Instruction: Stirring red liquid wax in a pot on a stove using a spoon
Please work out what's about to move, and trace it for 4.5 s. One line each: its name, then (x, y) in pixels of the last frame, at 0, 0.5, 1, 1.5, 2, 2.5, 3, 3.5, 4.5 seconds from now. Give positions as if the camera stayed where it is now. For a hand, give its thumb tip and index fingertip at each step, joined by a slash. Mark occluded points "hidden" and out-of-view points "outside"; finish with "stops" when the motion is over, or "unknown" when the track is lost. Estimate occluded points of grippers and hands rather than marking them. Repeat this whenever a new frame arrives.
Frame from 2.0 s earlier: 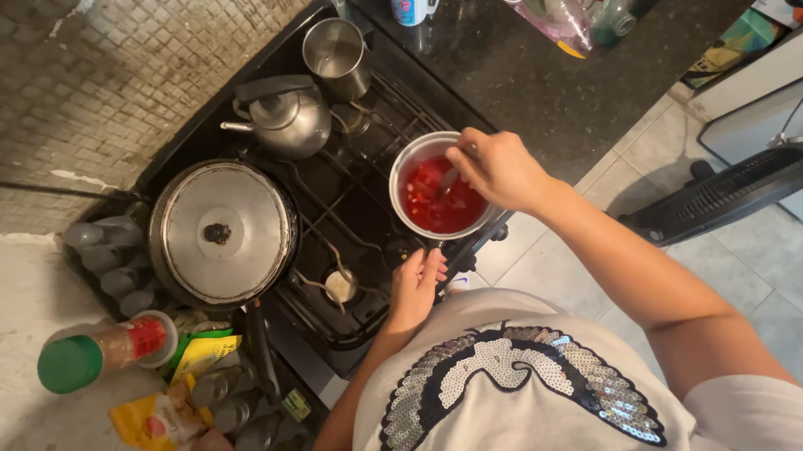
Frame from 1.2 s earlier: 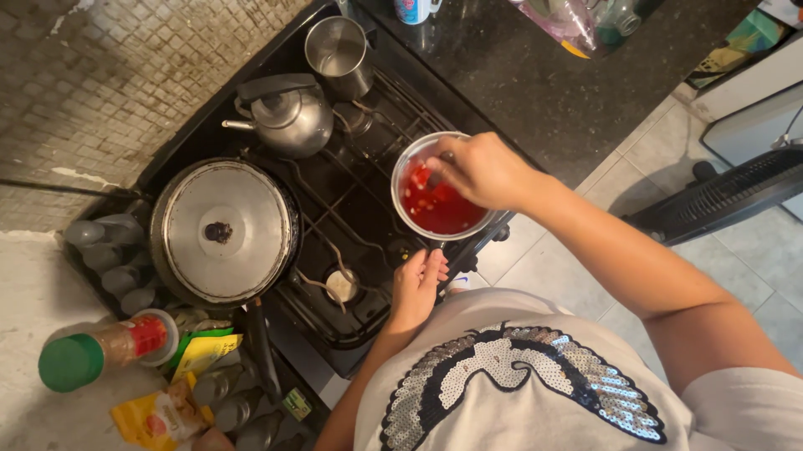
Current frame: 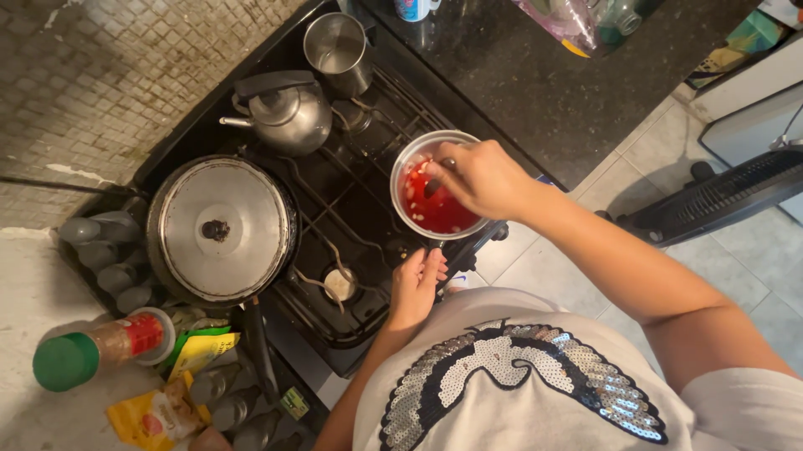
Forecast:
metal spoon: (437, 180) (415, 169) (454, 151) (449, 146) (442, 145) (445, 146) (451, 147) (444, 148) (427, 167)
right hand: (426, 168)/(435, 165) (407, 152)/(415, 155) (449, 131)/(459, 134) (445, 127)/(454, 133) (441, 125)/(449, 133) (444, 122)/(451, 132) (455, 124)/(460, 134) (444, 126)/(450, 136) (407, 172)/(418, 166)

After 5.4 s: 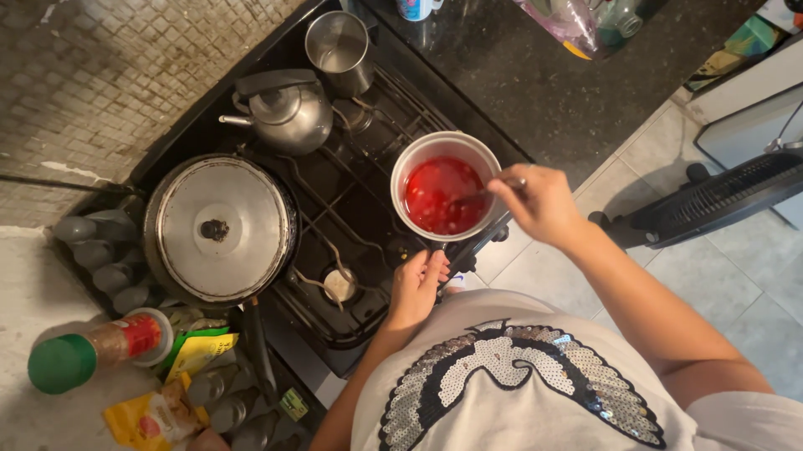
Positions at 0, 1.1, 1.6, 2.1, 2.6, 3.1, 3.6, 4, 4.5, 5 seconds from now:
metal spoon: (479, 194) (462, 177) (430, 200) (418, 155) (432, 150) (405, 179) (415, 143) (444, 142) (431, 205) (458, 138)
right hand: (489, 187)/(493, 184) (450, 176)/(454, 173) (420, 220)/(427, 211) (402, 172)/(411, 161) (419, 162)/(427, 152) (392, 198)/(400, 185) (400, 154)/(410, 143) (442, 148)/(449, 139) (421, 227)/(427, 222) (449, 143)/(460, 125)

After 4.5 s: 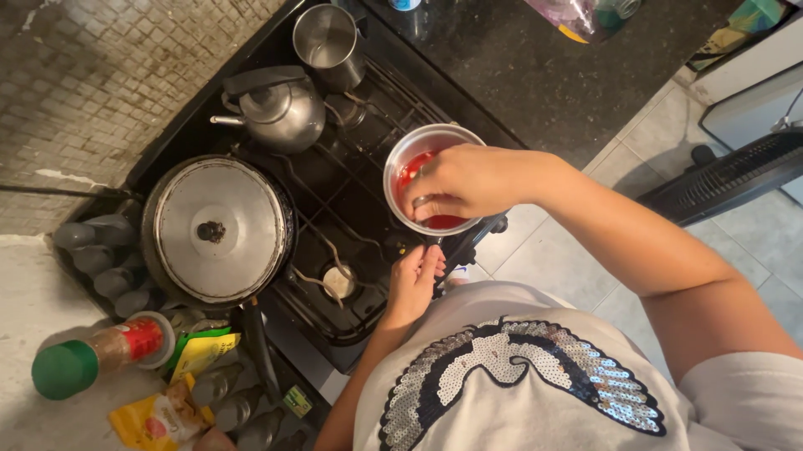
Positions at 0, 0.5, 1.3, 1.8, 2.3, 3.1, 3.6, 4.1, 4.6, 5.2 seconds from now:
metal spoon: (423, 202) (450, 130) (476, 165) (495, 182) (474, 192) (477, 191) (464, 191) (485, 160) (489, 164) (479, 172)
left hand: (434, 247)/(442, 262) (433, 247)/(442, 262) (434, 247)/(443, 264) (424, 237)/(429, 257) (421, 233)/(427, 248) (427, 239)/(410, 232) stops
right hand: (413, 225)/(419, 218) (441, 136)/(452, 117) (480, 174)/(482, 166) (504, 179)/(510, 175) (476, 194)/(477, 189) (483, 190)/(488, 183) (469, 198)/(469, 191) (490, 165)/(493, 161) (494, 163)/(498, 162) (486, 170)/(490, 164)

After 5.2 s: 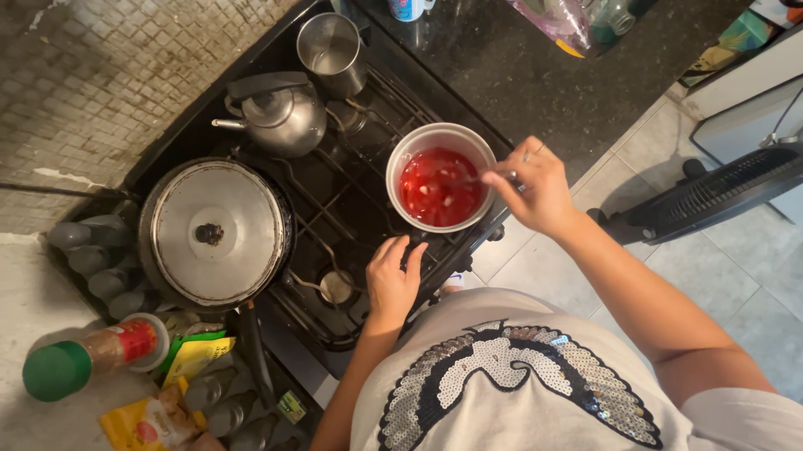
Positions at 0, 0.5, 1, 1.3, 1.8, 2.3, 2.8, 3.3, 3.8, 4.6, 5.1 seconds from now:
metal spoon: (478, 180) (470, 208) (455, 192) (479, 181) (476, 201) (454, 199) (483, 175) (485, 163) (480, 197) (479, 164) (489, 180)
right hand: (485, 179)/(489, 173) (475, 203)/(482, 201) (465, 197)/(467, 192) (487, 178)/(494, 175) (483, 193)/(492, 193) (465, 203)/(468, 198) (488, 179)/(494, 178) (492, 164)/(498, 166) (487, 192)/(492, 189) (490, 166)/(492, 161) (497, 172)/(502, 170)

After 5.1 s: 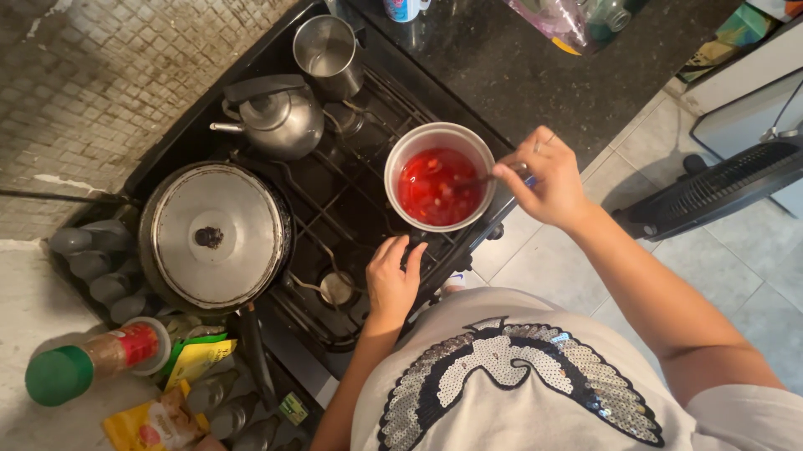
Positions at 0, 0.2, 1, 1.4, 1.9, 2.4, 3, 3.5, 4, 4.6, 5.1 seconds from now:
metal spoon: (486, 178) (472, 162) (478, 175) (467, 198) (451, 207) (462, 196) (474, 190) (483, 169) (480, 195) (475, 204) (450, 199)
right hand: (494, 170)/(499, 168) (480, 169)/(484, 166) (484, 179)/(484, 173) (479, 204)/(481, 198) (463, 215)/(464, 206) (475, 207)/(476, 200) (486, 194)/(488, 192) (487, 168)/(491, 169) (484, 188)/(494, 188) (480, 197)/(486, 195) (461, 200)/(465, 197)

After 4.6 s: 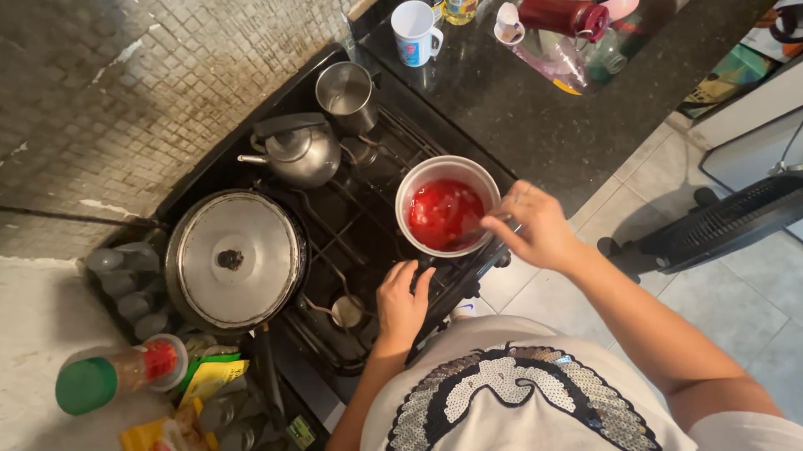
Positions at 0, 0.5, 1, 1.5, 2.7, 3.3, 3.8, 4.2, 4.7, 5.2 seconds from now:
metal spoon: (478, 228) (455, 223) (469, 199) (486, 193) (491, 203) (480, 209) (473, 234) (490, 204) (488, 202) (491, 213)
right hand: (482, 221)/(488, 220) (465, 224)/(468, 222) (474, 202)/(478, 197) (490, 188)/(498, 188) (496, 195)/(505, 194) (486, 209)/(489, 203) (484, 234)/(484, 230) (495, 209)/(497, 204) (497, 207)/(498, 204) (500, 212)/(503, 212)

